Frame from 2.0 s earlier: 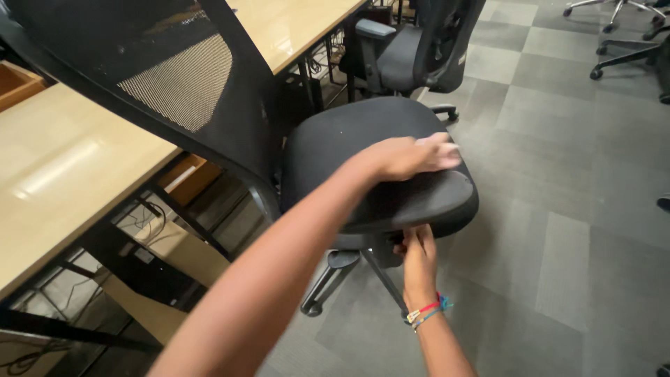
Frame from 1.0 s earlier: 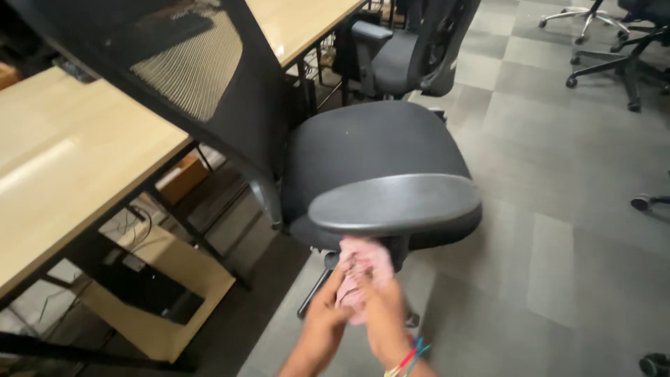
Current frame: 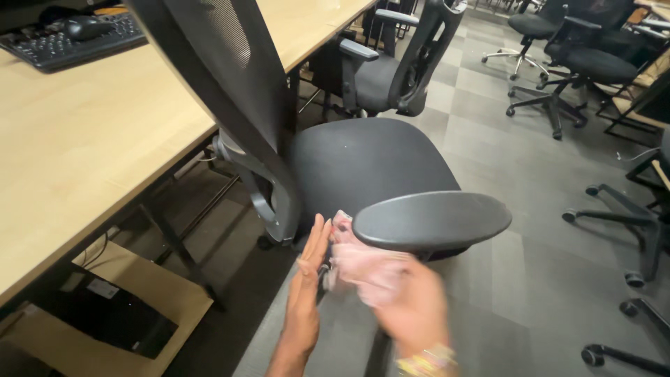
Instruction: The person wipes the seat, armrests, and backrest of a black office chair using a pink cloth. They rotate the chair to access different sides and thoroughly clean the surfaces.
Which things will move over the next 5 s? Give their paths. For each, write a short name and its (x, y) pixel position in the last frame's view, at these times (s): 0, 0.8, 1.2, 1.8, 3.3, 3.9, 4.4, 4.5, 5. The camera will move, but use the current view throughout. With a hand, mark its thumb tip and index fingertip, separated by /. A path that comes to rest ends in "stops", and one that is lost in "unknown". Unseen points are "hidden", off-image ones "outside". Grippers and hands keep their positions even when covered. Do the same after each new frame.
pink checked cloth: (364, 264) (556, 255) (421, 191) (503, 208) (460, 274) (394, 295) (335, 272) (323, 269) (364, 270)
black mesh-back office chair: (327, 183) (318, 186) (312, 187) (308, 185) (325, 191) (326, 190) (320, 187) stops
left hand: (307, 262)/(326, 226) (360, 276)/(341, 237) (350, 272)/(332, 238) (386, 289)/(367, 240) (386, 289)/(374, 247) (374, 287)/(360, 248) (359, 282)/(359, 278) (342, 276)/(341, 277) (360, 267)/(352, 250)
right hand: (392, 262)/(381, 252) (479, 169)/(485, 154) (430, 218)/(440, 181) (558, 180)/(535, 187) (417, 258)/(422, 247) (405, 292)/(411, 281) (355, 301)/(355, 285) (355, 329)/(354, 296) (377, 334)/(377, 329)

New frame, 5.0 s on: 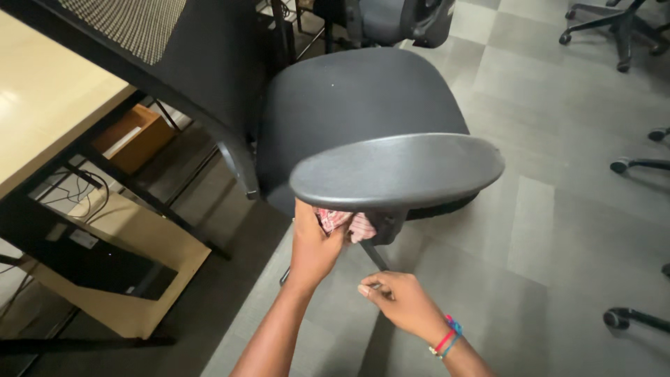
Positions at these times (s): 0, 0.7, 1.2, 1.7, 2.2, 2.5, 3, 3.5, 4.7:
pink checked cloth: (345, 223) (357, 243) (368, 239) (428, 243) (428, 233) (460, 218) (428, 229) (399, 227) (413, 128)
left hand: (341, 220)/(332, 200) (360, 239)/(360, 228) (360, 234)/(364, 223) (381, 244)/(383, 233) (377, 229)/(381, 218) (357, 225)/(356, 221) (333, 211)/(334, 213) (330, 212)/(337, 213) (185, 174)/(167, 158)
right hand: (363, 290)/(365, 285) (395, 275)/(395, 266) (380, 282)/(382, 276) (428, 233)/(423, 224) (420, 236)/(426, 216) (454, 225)/(467, 209) (426, 241)/(434, 213) (390, 237)/(389, 220) (412, 164)/(420, 125)

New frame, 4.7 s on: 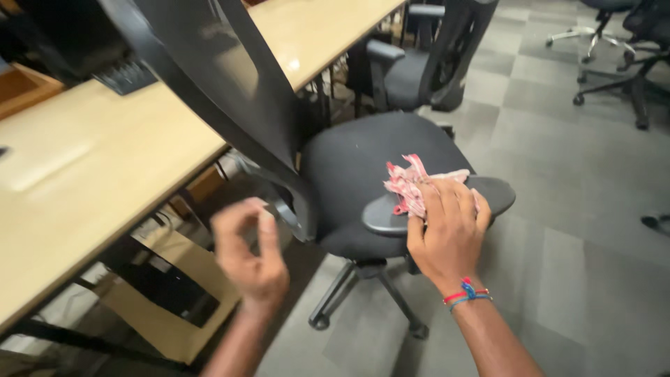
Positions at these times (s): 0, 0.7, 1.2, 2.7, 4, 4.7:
pink checked cloth: (416, 185) (357, 117) (276, 171) (259, 119) (261, 175) (273, 272)
black mesh-back office chair: (335, 180) (312, 206) (284, 200) (299, 198) (287, 185) (287, 185)
left hand: (265, 216)/(257, 206) outside/(183, 10) outside/(163, 24) outside/(161, 24) (218, 282)/(233, 252) (263, 274)/(271, 269)
right hand: (417, 211)/(421, 183) (359, 145)/(385, 100) (265, 193)/(249, 171) (241, 187)/(234, 141) (268, 214)/(250, 197) (348, 209)/(345, 198)

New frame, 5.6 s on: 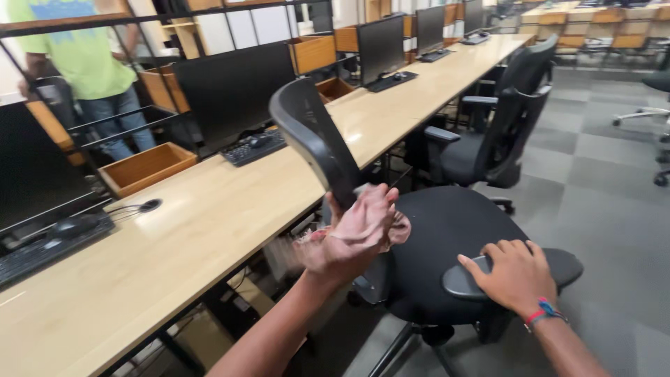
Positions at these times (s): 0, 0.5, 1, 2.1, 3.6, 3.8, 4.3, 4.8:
pink checked cloth: (361, 225) (431, 274) (391, 239) (350, 264) (435, 285) (425, 293) (391, 206) (382, 254)
left hand: (390, 234)/(390, 212) (426, 270)/(431, 263) (388, 229)/(387, 214) (376, 263)/(366, 255) (344, 318)/(373, 322) (348, 315)/(368, 311) (335, 314)/(364, 309) (317, 310)/(344, 303)
right hand: (463, 260)/(486, 256) (461, 261)/(481, 255) (463, 257)/(482, 255) (468, 253)/(482, 253) (446, 324)/(438, 295) (425, 306)/(423, 288) (374, 259)/(357, 234) (382, 283)/(375, 255)

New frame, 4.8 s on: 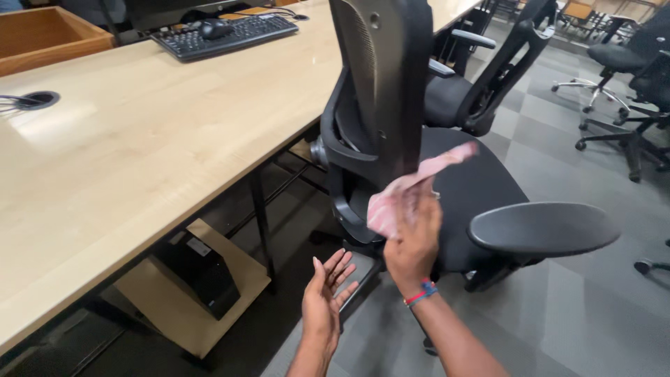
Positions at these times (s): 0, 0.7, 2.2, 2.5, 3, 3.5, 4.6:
pink checked cloth: (403, 197) (351, 225) (438, 284) (420, 283) (403, 280) (410, 273) outside
black mesh-back office chair: (419, 194) (419, 194) (419, 194) (419, 194) (419, 194) (419, 194) (485, 211)
left hand: (314, 259)/(342, 251) (289, 263)/(314, 256) (334, 263)/(360, 267) (345, 259)/(365, 264) (380, 272)/(373, 266) (375, 261)/(392, 269) outside
right hand: (398, 231)/(395, 198) (338, 220)/(339, 199) (439, 283)/(448, 275) (431, 295)/(433, 285) (394, 301)/(393, 289) (421, 283)/(418, 266) outside

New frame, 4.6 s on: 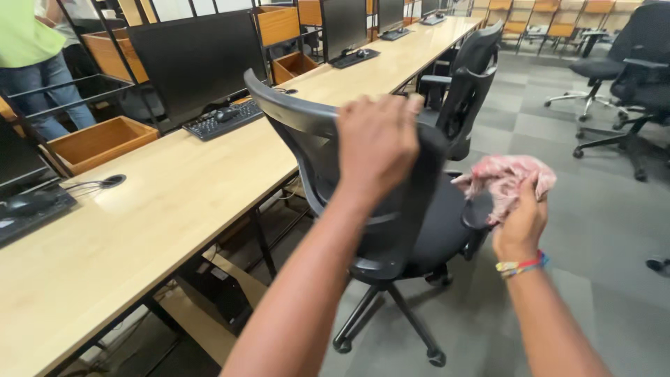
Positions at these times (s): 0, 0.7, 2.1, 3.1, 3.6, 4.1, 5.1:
pink checked cloth: (508, 180) (571, 124) (564, 110) (544, 93) (378, 150) (347, 123) (494, 129)
black mesh-back office chair: (387, 215) (402, 216) (418, 212) (398, 222) (416, 229) (406, 225) (397, 236)
left hand: (414, 107)/(411, 104) (367, 123)/(336, 133) (402, 144)/(386, 123) (329, 111)/(344, 128) (342, 126)/(351, 117) (337, 111)/(336, 122) (443, 146)/(458, 104)
right hand: (534, 171)/(523, 159) (557, 110)/(570, 113) (550, 105)/(552, 94) (612, 40)/(557, 53) (434, 117)/(402, 108) (477, 110)/(479, 141) (513, 121)/(514, 111)

